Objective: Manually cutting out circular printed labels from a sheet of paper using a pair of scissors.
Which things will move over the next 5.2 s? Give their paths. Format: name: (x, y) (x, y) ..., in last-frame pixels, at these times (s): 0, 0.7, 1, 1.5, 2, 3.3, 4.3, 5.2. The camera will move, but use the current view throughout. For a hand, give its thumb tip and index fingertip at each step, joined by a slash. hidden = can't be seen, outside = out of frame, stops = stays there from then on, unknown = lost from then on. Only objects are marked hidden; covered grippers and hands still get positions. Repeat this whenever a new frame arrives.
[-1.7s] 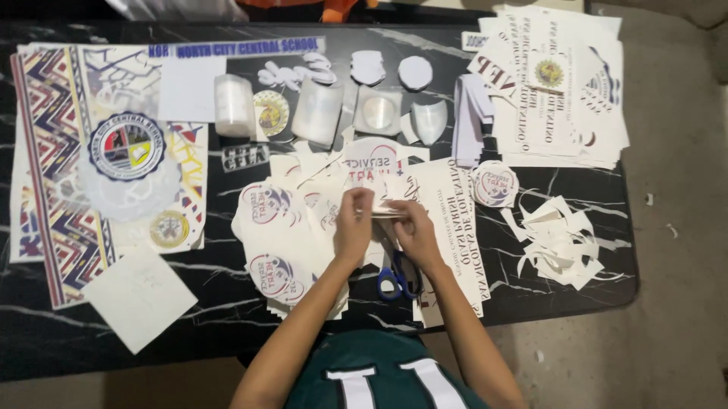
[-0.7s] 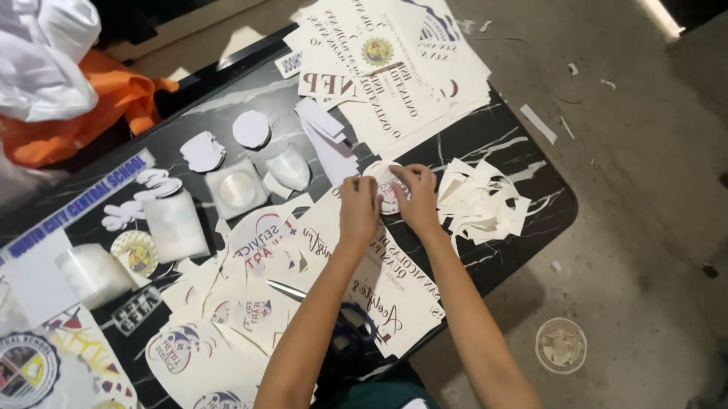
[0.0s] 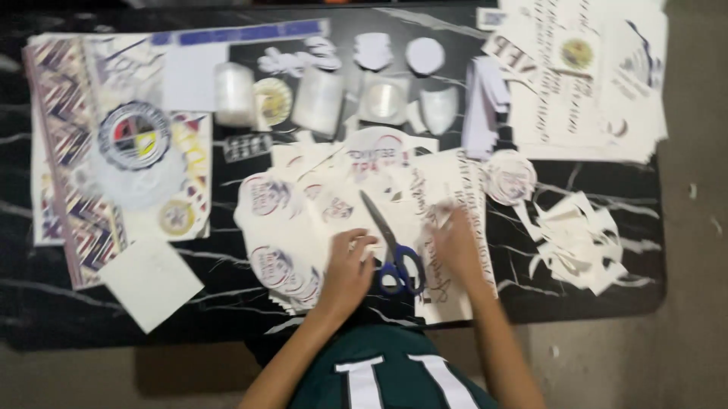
blue-handled scissors: (392, 250) (380, 250) (392, 265) (394, 266) (392, 271) (399, 264) (401, 260) (415, 248)
Heart Service label paper: hidden (277, 228) (296, 207) (285, 240) (320, 212) (354, 223) (357, 225) (352, 215)
left hand: (376, 258)/(380, 242) (295, 251)/(257, 222) (313, 237)/(268, 198) (294, 259)/(265, 218) (300, 224)/(295, 227) (351, 202)/(350, 193) (360, 206)/(360, 193) (346, 206)/(341, 179)
right hand: (438, 225)/(451, 207) (378, 285)/(396, 273) (389, 303)/(390, 282) (389, 318)/(386, 274) (390, 317)/(392, 285) (401, 317)/(391, 270) (398, 298)/(402, 276) (402, 284)/(405, 267)

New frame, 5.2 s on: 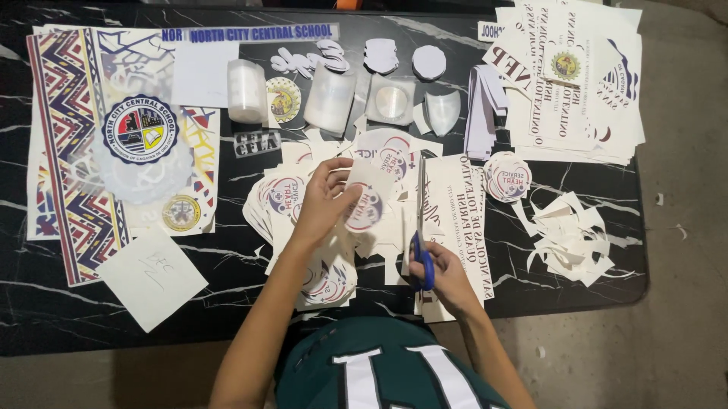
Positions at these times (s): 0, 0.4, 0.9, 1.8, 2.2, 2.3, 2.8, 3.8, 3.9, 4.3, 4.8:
blue-handled scissors: (420, 236) (424, 253) (419, 252) (419, 251) (418, 251) (417, 250) (416, 245) (421, 247) (421, 247) stops
Heart Service label paper: (366, 199) (377, 203) (381, 210) (381, 214) (380, 214) (380, 214) (382, 204) stops
left hand: (361, 190)/(355, 165) (373, 193)/(362, 165) (382, 198)/(371, 168) (385, 198)/(375, 169) (383, 197)/(373, 166) (383, 197)/(374, 165) (394, 207)/(383, 188) (396, 209)/(384, 187) (394, 211)/(382, 187) (394, 214)/(386, 185) (393, 219)/(384, 181)
right hand: (412, 267)/(412, 253) (427, 293)/(415, 257) (423, 298)/(410, 258) (428, 295)/(409, 259) (416, 286)/(410, 263) (414, 285)/(411, 264) (411, 282)/(412, 261) (417, 283)/(420, 264) (418, 284)/(421, 265) (420, 286)/(425, 266) (426, 287)/(425, 271)

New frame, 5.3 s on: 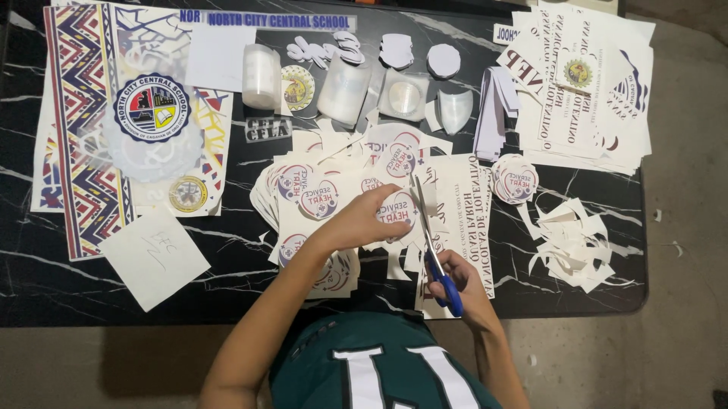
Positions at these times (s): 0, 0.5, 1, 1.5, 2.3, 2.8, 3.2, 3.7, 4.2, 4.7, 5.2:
blue-handled scissors: (431, 251) (434, 250) (437, 254) (434, 256) (390, 266) (378, 271) (378, 271) (378, 271) (375, 253) (390, 263) (453, 213)
Heart Service label paper: (396, 211) (391, 212) (385, 212) (379, 213) (408, 230) (521, 228) (502, 206) (489, 193) stops
Heart Service label paper: (400, 153) (400, 153) (400, 153) (400, 153) (400, 153) (400, 153) (400, 153) (400, 153) (375, 174) (357, 169) (387, 202)
left hand: (408, 227)/(408, 199) (402, 200)/(400, 200) (398, 206)/(395, 205) (394, 208)/(393, 207) (408, 226)/(419, 209) (506, 239)/(513, 209) (478, 245)/(478, 224) (343, 231)/(323, 192) (369, 195)/(356, 172) (356, 182)/(347, 175) (386, 226)/(389, 222)
right hand: (429, 287)/(430, 269) (432, 290)/(437, 271) (441, 298)/(446, 278) (437, 298)/(443, 278) (408, 270)/(418, 252) (529, 238)/(524, 235) (513, 214)/(521, 232) (400, 283)/(417, 277) (361, 284)/(383, 275) (385, 293)/(389, 274) (415, 235)/(429, 226)

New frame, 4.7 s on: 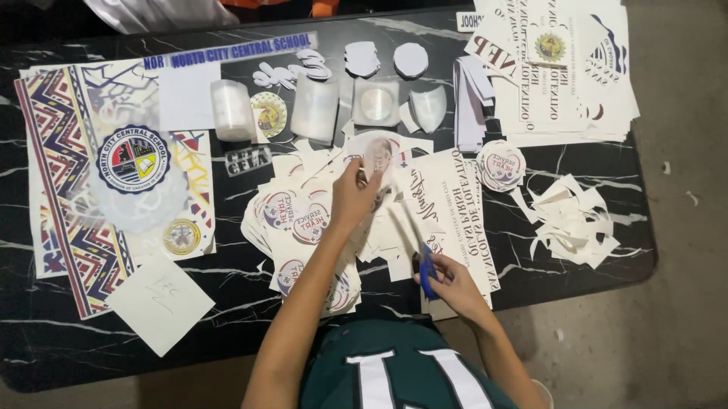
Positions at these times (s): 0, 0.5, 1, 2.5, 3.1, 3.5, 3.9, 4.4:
blue-handled scissors: (421, 250) (477, 192) (471, 219) (439, 249) (442, 252) (440, 252) (444, 250) (440, 240)
Heart Service label paper: (379, 161) (412, 188) (398, 191) (393, 199) (394, 204) (391, 203) (397, 210) (380, 205)
left hand: (380, 174)/(370, 169) (414, 211)/(417, 208) (410, 206)/(414, 199) (410, 200)/(414, 197) (412, 212)/(410, 211) (403, 202)/(408, 204) (413, 219)/(410, 225) (392, 215)/(392, 215)
right hand: (421, 277)/(422, 259) (443, 217)/(456, 206) (452, 267)/(451, 238) (433, 291)/(432, 277) (439, 298)/(437, 283) (432, 299)/(433, 284) (444, 301)/(438, 283) (424, 276)/(432, 274)

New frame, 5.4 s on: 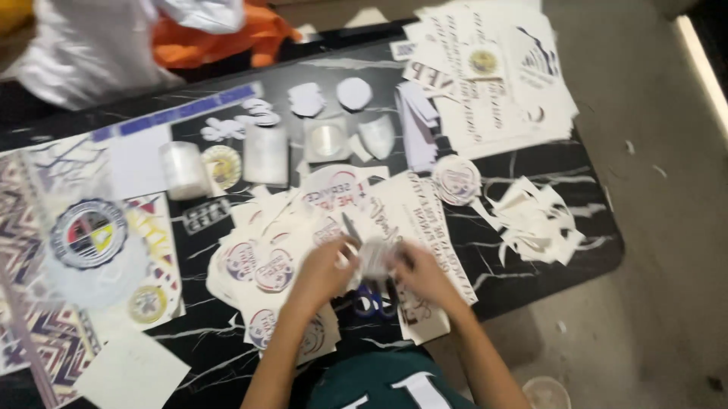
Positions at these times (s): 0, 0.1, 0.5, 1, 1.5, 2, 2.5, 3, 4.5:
blue-handled scissors: (364, 278) (364, 278) (364, 278) (364, 278) (390, 296) (370, 264) (427, 286) (391, 318) (411, 316)
Heart Service label paper: (378, 257) (421, 216) (470, 178) stops
Heart Service label paper strip: hidden hidden (333, 239) (473, 238) (390, 249) (319, 263) (310, 267) (328, 291) (326, 280)
left hand: (357, 261)/(356, 247) (337, 242)/(335, 222) (325, 257)/(325, 225) (483, 215)/(481, 211) (375, 236)/(370, 227) (309, 278)/(300, 246) (288, 276)/(294, 239) (310, 293)/(329, 261) (313, 294)/(327, 238)
right hand: (390, 262)/(390, 261) (429, 218)/(427, 214) (475, 185)/(494, 178) (501, 225)/(504, 216) (415, 318)/(419, 300) (377, 302)/(383, 297) (427, 349)/(416, 314) (426, 391)/(396, 351) (428, 374)/(425, 358)

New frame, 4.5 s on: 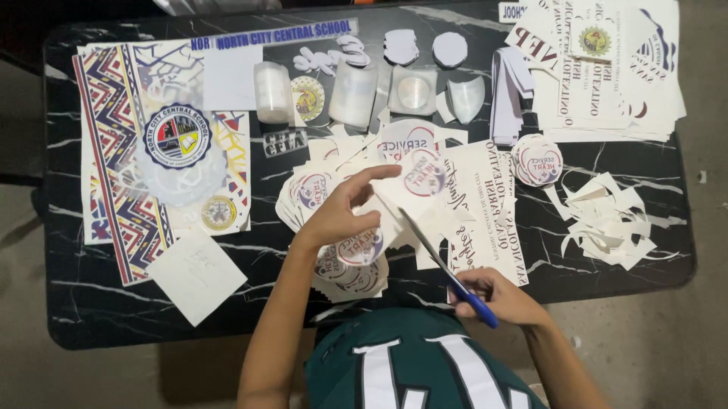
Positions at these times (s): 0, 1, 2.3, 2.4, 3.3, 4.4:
blue-handled scissors: (445, 270) (445, 244) (431, 226) (432, 225) (432, 227) (448, 233)
Heart Service label paper strip: (390, 209) (389, 176) (384, 171) (385, 171) (374, 177) (383, 180)
left hand: (376, 218)/(399, 172) (410, 200)/(402, 174) (399, 186)/(397, 174) stops
right hand: (457, 314)/(456, 303) (438, 293)/(426, 250) (418, 266)/(412, 240) (419, 265)/(414, 240) (420, 272)/(422, 258) (435, 279)/(437, 259)

